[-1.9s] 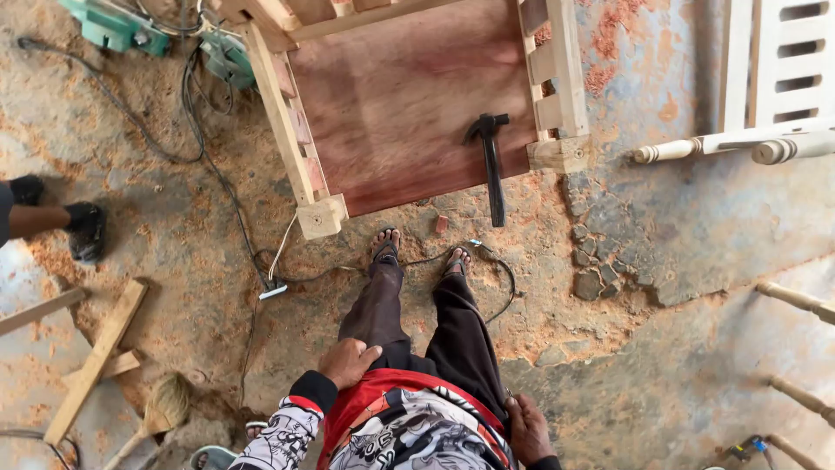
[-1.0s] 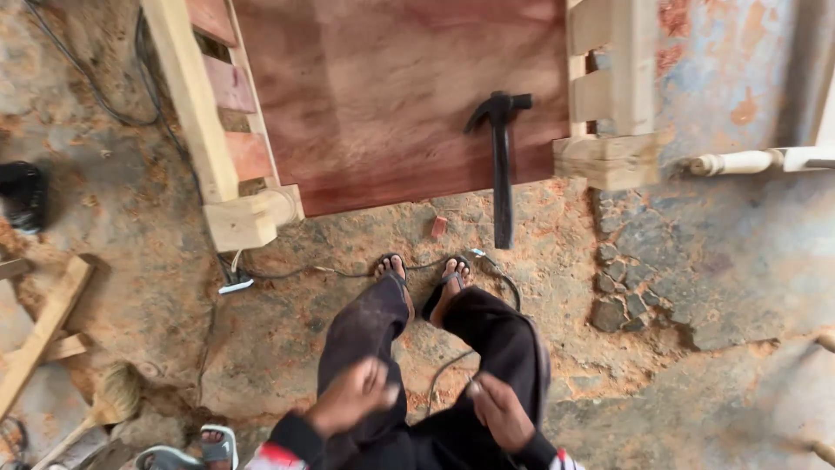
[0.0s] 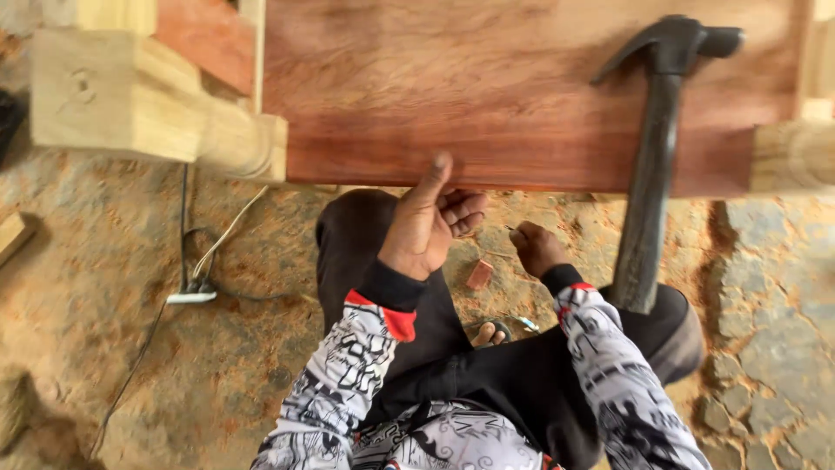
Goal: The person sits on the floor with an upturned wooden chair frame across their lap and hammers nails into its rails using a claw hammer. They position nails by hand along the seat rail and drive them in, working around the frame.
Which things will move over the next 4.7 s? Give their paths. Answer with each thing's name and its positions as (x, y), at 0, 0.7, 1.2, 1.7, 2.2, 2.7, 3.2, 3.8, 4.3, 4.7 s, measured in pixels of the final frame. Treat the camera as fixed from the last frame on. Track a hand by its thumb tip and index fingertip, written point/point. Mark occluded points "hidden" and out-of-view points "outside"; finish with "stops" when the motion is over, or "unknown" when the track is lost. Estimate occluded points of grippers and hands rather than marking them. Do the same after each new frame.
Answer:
thin metal nail: (510, 228) (518, 223) (524, 220) (497, 248) (497, 233) (496, 215) (495, 194) (492, 198) (489, 202) (493, 194)
left hand: (436, 165)/(461, 181) (452, 157)/(500, 180) (450, 159)/(497, 185) (464, 163)/(506, 187) (508, 234)/(519, 230) (489, 207)/(495, 212) (488, 201)/(494, 201) (485, 205)/(492, 206) (477, 196)/(485, 194) (485, 189)/(496, 191)
right hand: (511, 233)/(517, 238) (516, 228)/(516, 229) (520, 222)/(520, 218) (523, 225)/(525, 207) (529, 239)/(525, 242) (558, 242)/(553, 240) (541, 270)/(530, 265) (553, 279)/(547, 272) (561, 285)/(556, 279) (562, 283)/(558, 279)

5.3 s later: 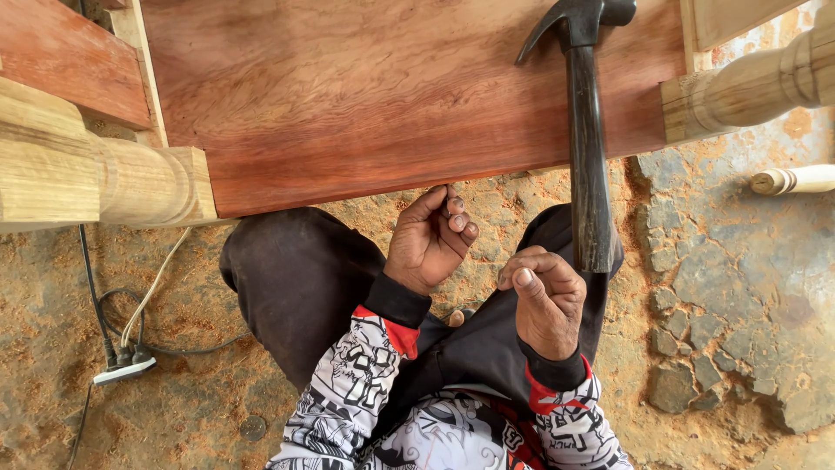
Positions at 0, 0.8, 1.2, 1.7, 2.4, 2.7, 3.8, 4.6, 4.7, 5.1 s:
left hand: (439, 189)/(447, 191) (449, 187)/(460, 193) (446, 184)/(453, 187) (447, 179)/(455, 183) (452, 204)/(467, 181) (454, 158)/(460, 153) (462, 146)/(454, 146) stops
right hand: (523, 273)/(517, 268) (458, 118)/(475, 97) (442, 153)/(462, 99) (438, 157)/(457, 101) (446, 162)/(461, 107) (507, 117)/(504, 84) (577, 133)/(613, 100) (566, 142)/(615, 102) stops

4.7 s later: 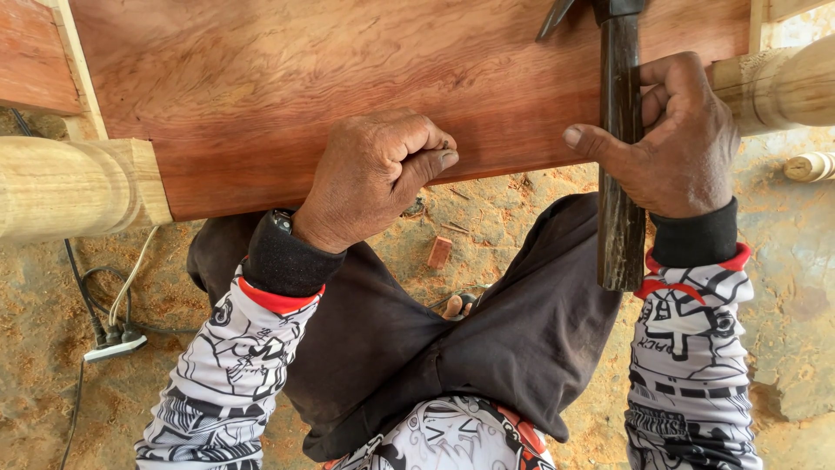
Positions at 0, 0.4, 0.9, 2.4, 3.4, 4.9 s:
black claw hammer: (622, 104) (621, 107) (618, 105) (573, 242) (692, 258) (790, 268)
left hand: (455, 155)/(445, 154) (456, 156)/(444, 152) (459, 158)/(444, 155) (439, 169)/(424, 167) (451, 182)/(440, 178) (394, 163)/(378, 103)
right hand: (576, 139)/(641, 95) (576, 136)/(638, 100) (588, 124)/(642, 111) (582, 305)/(589, 250) (592, 290)/(580, 237) (595, 300)/(623, 246)

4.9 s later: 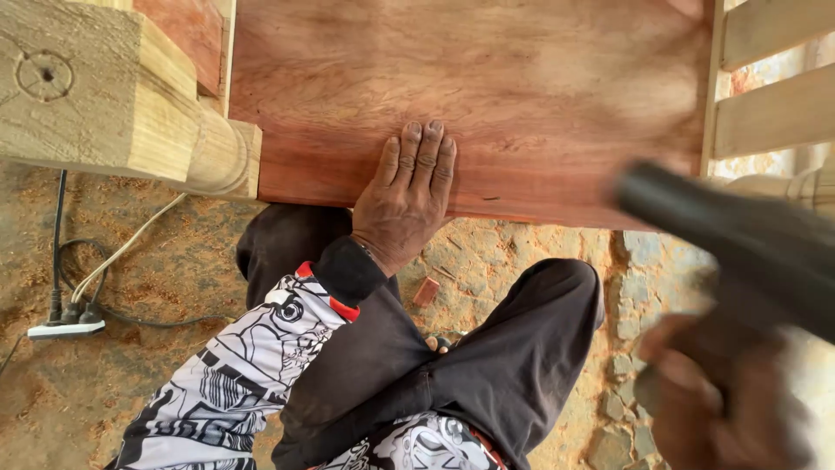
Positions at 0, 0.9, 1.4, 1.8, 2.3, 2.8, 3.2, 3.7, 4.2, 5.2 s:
black claw hammer: (744, 300) (733, 304) (549, 255) (547, 243) (580, 246) (638, 262) (639, 135) (674, 111) (653, 107) (648, 143)
left hand: (442, 188)/(444, 138) (442, 185)/(447, 137) (443, 184)/(446, 137) (449, 194)/(447, 140) (449, 206)/(445, 140) (440, 180)/(444, 134) (488, 280)/(487, 269) (434, 174)/(454, 159) (491, 220)/(499, 233) (456, 243)/(454, 239)
right hand: (604, 312)/(630, 272) (557, 306)/(571, 263) (546, 306)/(555, 259) (543, 292)/(554, 254) (575, 297)/(593, 264) (584, 297)/(601, 262) (610, 163)/(624, 129) (635, 134)/(657, 108) (619, 121)/(639, 95) (630, 133)/(651, 102)

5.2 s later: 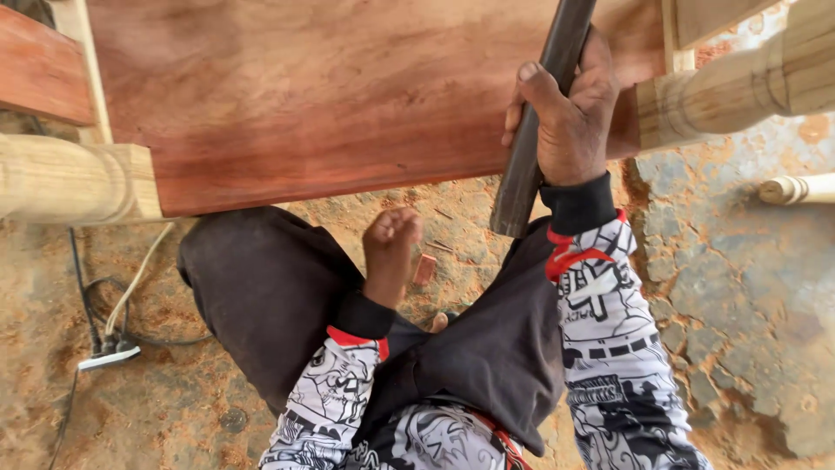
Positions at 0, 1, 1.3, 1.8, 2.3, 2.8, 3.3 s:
black claw hammer: (558, 65) (551, 66) (547, 60) (559, 60) (546, 51) (544, 70) (527, 81)
thin metal nail: hidden hidden hidden hidden (337, 297) (256, 322) (236, 310)
left hand: (417, 219)/(415, 215) (409, 236)/(406, 237) (411, 233)/(405, 235) (415, 227)/(409, 227) (330, 304)/(322, 294) (252, 323)/(245, 314) (233, 323)/(234, 324)
right hand: (528, 61)/(553, 15) (521, 56)/(543, 33) (518, 54)/(539, 22) (529, 60)/(554, 21) (514, 76)/(537, 56) (517, 83)/(534, 83) (505, 97)/(514, 84)

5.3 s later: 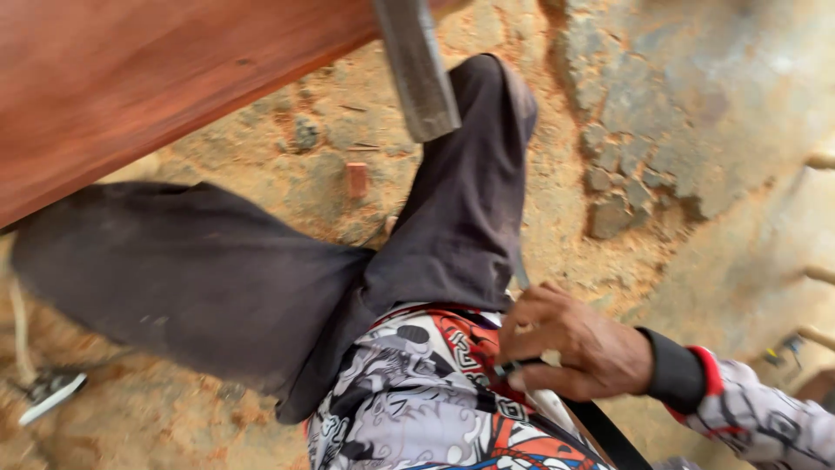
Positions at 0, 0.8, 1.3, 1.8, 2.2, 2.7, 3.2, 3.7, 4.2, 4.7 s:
thin metal nail: hidden hidden hidden hidden hidden hidden hidden (241, 421) (306, 360) (350, 319)
right hand: (516, 388)/(503, 369) (611, 392)/(573, 418) (492, 434)/(473, 412) (509, 435)/(489, 415) (498, 440)/(480, 414) (513, 258)/(469, 266) (412, 286)/(397, 275) (449, 281)/(443, 274) (446, 329)/(420, 303) (385, 298)/(378, 280)

